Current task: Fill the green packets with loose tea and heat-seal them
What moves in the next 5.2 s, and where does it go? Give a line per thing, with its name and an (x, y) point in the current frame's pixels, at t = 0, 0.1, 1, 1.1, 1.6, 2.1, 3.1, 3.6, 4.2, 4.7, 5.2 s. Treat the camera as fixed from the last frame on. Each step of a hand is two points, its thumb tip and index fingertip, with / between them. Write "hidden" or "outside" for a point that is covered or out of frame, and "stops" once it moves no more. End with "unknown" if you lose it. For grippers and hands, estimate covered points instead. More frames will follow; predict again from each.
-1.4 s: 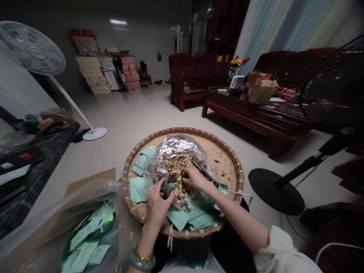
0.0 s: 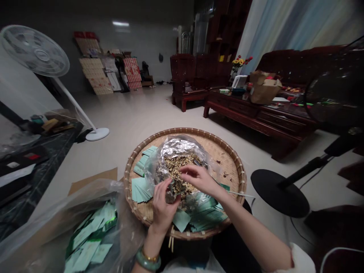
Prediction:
green tea packet: (171, 193) (172, 191) (179, 189) (179, 189) (178, 188) (179, 190) (180, 197) (182, 199) (182, 194) (185, 197) (186, 197)
black handheld heat sealer: (198, 164) (198, 164) (198, 164) (198, 164) (198, 164) (198, 164) (198, 164) (198, 164) (199, 172) (196, 183) (194, 182)
left hand: (177, 192)/(172, 180) (176, 192)/(172, 180) (181, 194)/(179, 188) (181, 193)/(179, 187) (184, 199)/(180, 197) (183, 203)/(180, 199) (179, 186)/(179, 187) (181, 186)/(180, 185) (188, 194)/(186, 191) (193, 197)/(191, 192) (191, 199)/(191, 195)
right hand: (179, 177)/(177, 173) (177, 182)/(177, 180) (182, 178)/(181, 171) (182, 181)/(181, 175) (186, 182)/(185, 175) (189, 186)/(190, 185) (180, 186)/(186, 192) (181, 183)/(187, 189) (199, 177)/(199, 165) (198, 190)/(190, 178) (194, 185)/(189, 179)

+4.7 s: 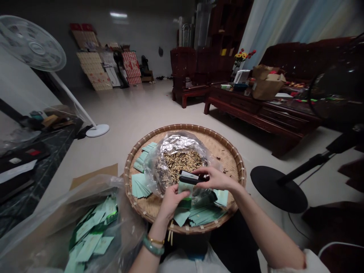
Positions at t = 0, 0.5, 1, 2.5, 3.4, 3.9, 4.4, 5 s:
green tea packet: (181, 218) (181, 218) (181, 218) (181, 218) (181, 218) (185, 217) (180, 197) (179, 197)
black handheld heat sealer: (195, 179) (194, 178) (193, 178) (202, 173) stops
left hand: (192, 192)/(190, 187) (191, 194)/(191, 190) (191, 195)/(190, 190) (185, 197)/(185, 200) (178, 190)/(176, 186) (184, 226)/(183, 213) (169, 189)/(169, 191) (176, 191)/(177, 188)
right hand: (197, 186)/(190, 174) (194, 181)/(189, 176) (195, 183)/(191, 178) (185, 171)/(193, 178) (195, 188)/(195, 190) (192, 199)/(192, 200) (189, 185)/(184, 182) (189, 184)/(185, 176)

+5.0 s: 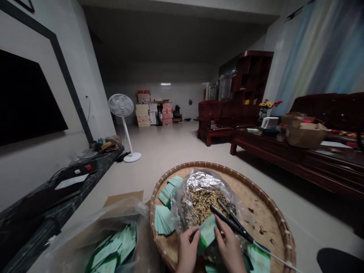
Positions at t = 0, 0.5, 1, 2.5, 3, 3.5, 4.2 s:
green tea packet: (206, 233) (207, 233) (207, 233) (206, 232) (203, 230) (195, 228) (194, 228)
left hand: (201, 230)/(202, 228) (200, 230)/(201, 229) (200, 230)/(200, 230) (192, 226)/(194, 224) (198, 242)/(202, 225) (194, 236)/(192, 221) (193, 235)/(192, 220)
right hand: (215, 228)/(211, 217) (216, 229)/(214, 217) (217, 232)/(214, 217) (212, 230)/(203, 234) (207, 229)/(204, 237) (208, 232)/(199, 210) (206, 218)/(202, 212)

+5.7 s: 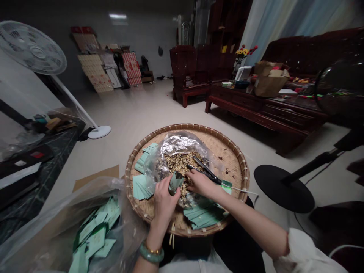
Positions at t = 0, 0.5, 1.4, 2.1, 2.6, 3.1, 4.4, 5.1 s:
green tea packet: (175, 184) (175, 184) (177, 184) (174, 186) (178, 180) (183, 183) (182, 186) (184, 191)
left hand: (176, 187)/(173, 175) (175, 188)/(173, 177) (177, 187)/(175, 176) (176, 188)/(172, 175) (181, 186)/(171, 171) (186, 193)/(181, 199) (180, 181)/(180, 181) (187, 187)/(187, 187)
right hand: (191, 187)/(187, 178) (192, 182)/(188, 179) (181, 176)/(177, 172) (187, 173)/(182, 171) (184, 176)/(182, 177) (185, 172)/(190, 178) (184, 182)/(192, 188) (189, 174)/(188, 180)

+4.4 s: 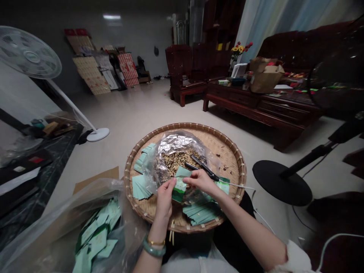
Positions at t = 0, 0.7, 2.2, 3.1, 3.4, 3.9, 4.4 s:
black handheld heat sealer: (204, 169) (204, 169) (200, 174) (199, 173) (197, 173) (202, 168) (206, 173)
left hand: (177, 179)/(178, 179) (185, 184)/(185, 185) (185, 192)/(183, 190) (184, 192)/(182, 190) (185, 192)/(183, 189) (181, 191)/(178, 189) (188, 197)/(186, 194)
right hand: (182, 180)/(190, 186) (186, 172)/(186, 178) (196, 174)/(191, 172) (195, 172)/(191, 170) (193, 174)/(191, 170) (198, 169)/(195, 165) (185, 170)/(191, 178)

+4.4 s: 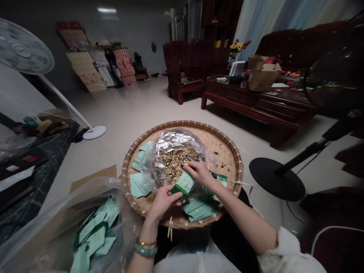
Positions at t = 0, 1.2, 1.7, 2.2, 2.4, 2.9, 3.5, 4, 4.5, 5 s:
green tea packet: hidden (192, 209) (192, 196) (181, 190) (182, 190) (180, 186) (183, 193) (180, 187) (169, 188) (168, 189)
left hand: (186, 194)/(184, 191) (182, 197)/(182, 194) (185, 201)/(187, 202) (184, 190)/(183, 193) (184, 191)/(185, 194) (173, 187)/(173, 183) (177, 195)/(179, 186) (179, 194)/(178, 179) (173, 193)/(167, 181) (172, 194)/(167, 182)
right hand: (183, 167)/(190, 175) (184, 202)/(185, 203) (186, 187)/(188, 192) (186, 182)/(179, 172) (187, 183)/(179, 176) (187, 185)/(186, 187) (187, 187)/(186, 195) (181, 183)/(178, 189) (186, 186)/(179, 168) (170, 171)/(165, 154)

